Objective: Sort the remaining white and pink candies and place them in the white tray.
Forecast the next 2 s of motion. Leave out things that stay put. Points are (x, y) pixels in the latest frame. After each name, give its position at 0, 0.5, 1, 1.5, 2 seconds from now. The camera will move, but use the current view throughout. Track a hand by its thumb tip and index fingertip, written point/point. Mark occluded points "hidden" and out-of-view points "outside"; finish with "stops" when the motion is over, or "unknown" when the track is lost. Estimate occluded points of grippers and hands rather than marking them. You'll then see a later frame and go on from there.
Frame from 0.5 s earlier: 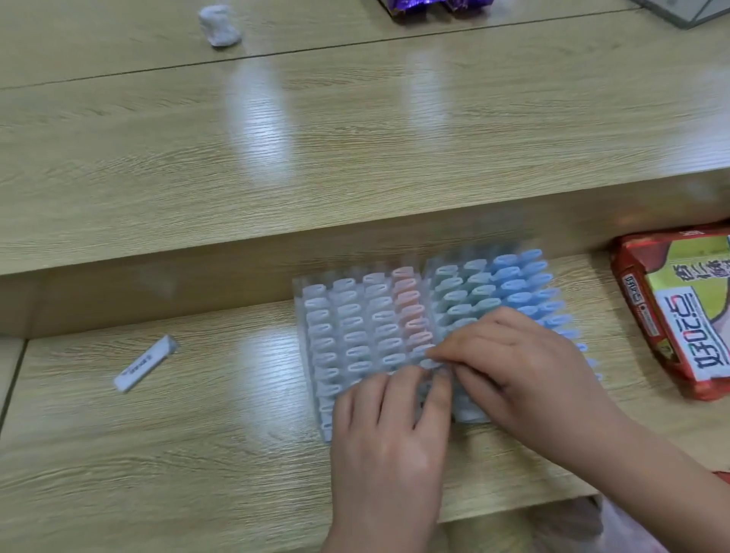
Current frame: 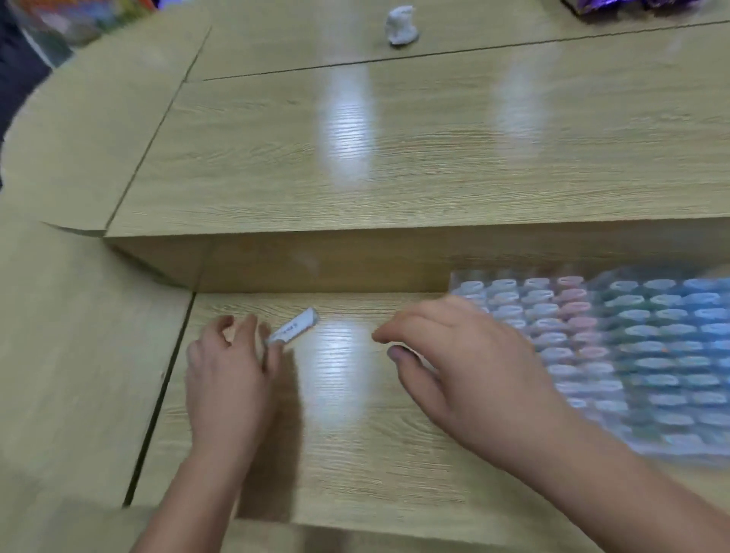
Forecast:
small white rectangular piece with black print: (290, 330) (364, 329) (648, 329) (680, 411) (651, 415)
left hand: (272, 345)/(254, 324) (362, 355)/(351, 337) (580, 364)/(548, 323) (540, 380)/(538, 349) (540, 375)/(535, 346)
right hand: (397, 352)/(379, 339) (383, 321)/(383, 290) (643, 320)/(631, 295) (656, 416)/(671, 396) (637, 421)/(651, 408)

